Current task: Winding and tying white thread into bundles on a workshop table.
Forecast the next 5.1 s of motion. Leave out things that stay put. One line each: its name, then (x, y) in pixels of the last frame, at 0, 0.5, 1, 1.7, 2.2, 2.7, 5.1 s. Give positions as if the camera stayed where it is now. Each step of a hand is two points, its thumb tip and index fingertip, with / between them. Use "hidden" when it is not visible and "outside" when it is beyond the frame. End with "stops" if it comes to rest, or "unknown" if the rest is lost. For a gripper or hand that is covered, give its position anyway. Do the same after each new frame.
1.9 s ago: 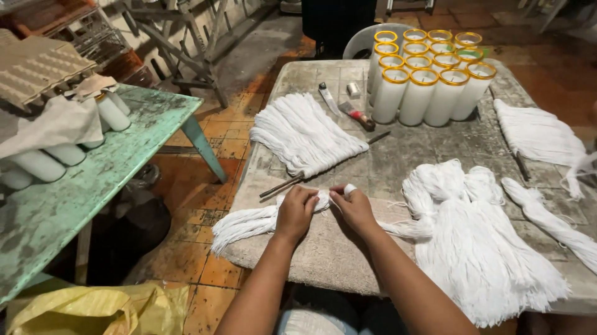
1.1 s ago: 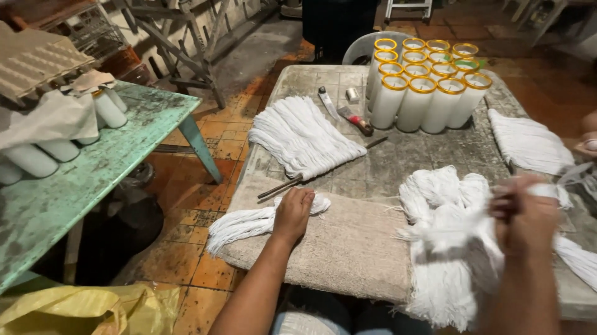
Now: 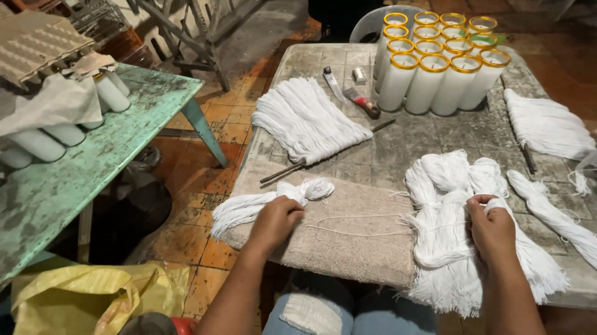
small hank of tied white threads: (448, 254) (448, 256) (461, 249) (414, 256) (401, 235) (413, 240) hidden
left hand: (303, 214)/(304, 213) (310, 217)/(309, 218) (306, 225)/(304, 226) (387, 235)/(392, 209) (383, 243)/(385, 239) (374, 231)/(371, 226) unknown
right hand: (473, 200)/(469, 209) (468, 202)/(466, 206) (498, 204)/(499, 190) (380, 237)/(390, 219) (384, 234)/(378, 240) (384, 236)/(382, 235) outside

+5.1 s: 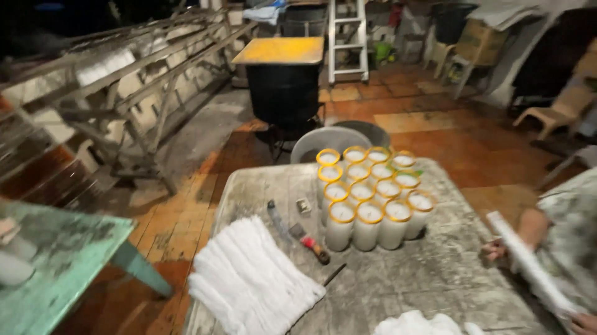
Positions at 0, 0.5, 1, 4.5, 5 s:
right hand: (528, 215)/(536, 238) outside outside (555, 318)/(554, 325) outside

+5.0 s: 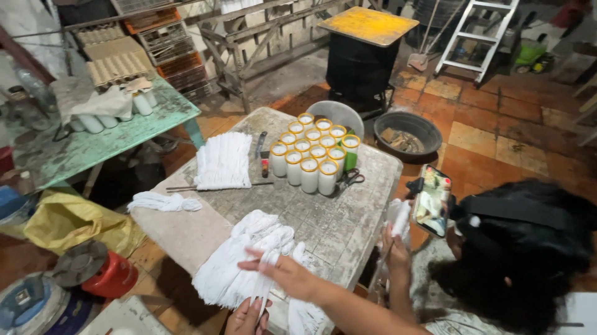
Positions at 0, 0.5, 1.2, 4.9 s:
small hank of tied white threads: (264, 274) (228, 283) (133, 322) (156, 282)
left hand: (260, 300)/(273, 304) outside outside (151, 264)/(155, 269)
right hand: (257, 263)/(238, 266) (231, 248)/(226, 233) outside/(95, 308) (145, 288)/(143, 286)

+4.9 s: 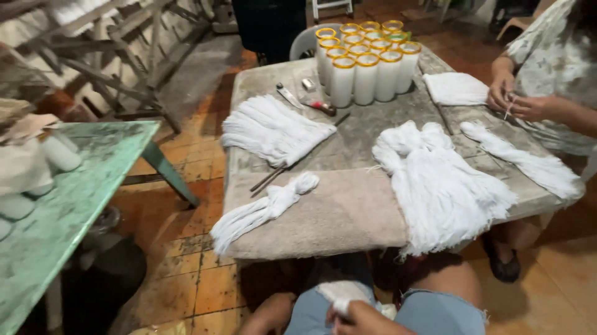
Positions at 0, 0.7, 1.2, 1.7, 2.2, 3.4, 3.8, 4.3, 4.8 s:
small hank of tied white threads: (341, 306) (369, 170) (337, 173) (382, 192) (406, 202) (432, 230) (433, 232) (441, 222) (436, 195)
left hand: (296, 304)/(299, 310) (315, 188)/(300, 180) (312, 190)/(303, 182) (307, 195)/(301, 185) (382, 190)/(376, 166) (306, 209)/(304, 209) (306, 201)/(307, 204) (304, 217)/(301, 217) (333, 191)/(338, 185)
right hand: (337, 326)/(328, 327) (343, 175)/(343, 171) (319, 177)/(320, 178) (377, 173)/(375, 172) (390, 211)/(389, 225) (450, 177)/(454, 186) (447, 180)/(451, 186) (464, 182)/(471, 172) (404, 195)/(410, 176)

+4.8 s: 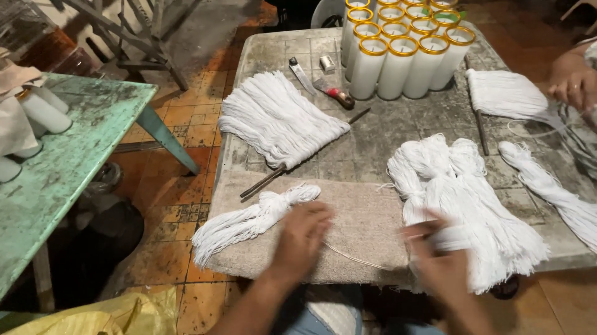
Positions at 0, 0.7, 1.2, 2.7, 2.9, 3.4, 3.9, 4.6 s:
small hank of tied white threads: (450, 242) (386, 240) (402, 248) (538, 232) (421, 250) (397, 239) (472, 199) (422, 249)
left hand: (327, 223)/(334, 214) (367, 244)/(368, 239) (365, 238)/(363, 232) (303, 201)/(300, 192) (307, 204)/(300, 194) (306, 204)/(300, 196) (304, 205)/(299, 193) (337, 225)/(342, 236)
right hand: (411, 233)/(422, 211) (367, 239)/(361, 242) (374, 243)/(370, 242) (538, 229)/(542, 184) (338, 200)/(337, 195) (314, 208)/(317, 195) (518, 126)/(520, 133) (424, 232)/(414, 226)

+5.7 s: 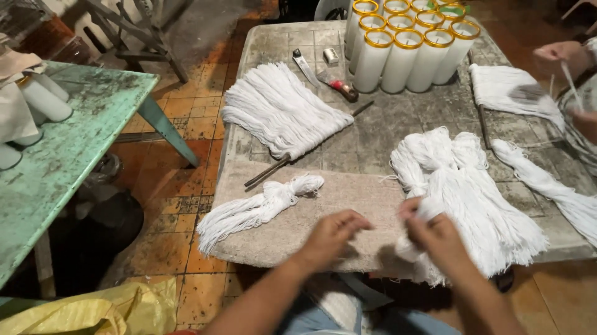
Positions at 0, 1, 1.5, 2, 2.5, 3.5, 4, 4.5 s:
small hank of tied white threads: (415, 233) (439, 238) (442, 237) (456, 234) (390, 229) (387, 226) (392, 225) (381, 234)
left hand: (364, 223)/(371, 226) (303, 210)/(300, 210) (296, 206)/(294, 208) (298, 210)/(293, 211) (371, 222)/(373, 197) (361, 213)/(359, 211) (361, 219)/(358, 222) (362, 222)/(363, 218)
right hand: (401, 215)/(405, 237) (447, 178)/(447, 182) (447, 178)/(451, 183) (483, 186)/(490, 166) (367, 231)/(369, 200) (364, 221)/(363, 221) (366, 219)/(366, 220) (394, 211)/(378, 204)

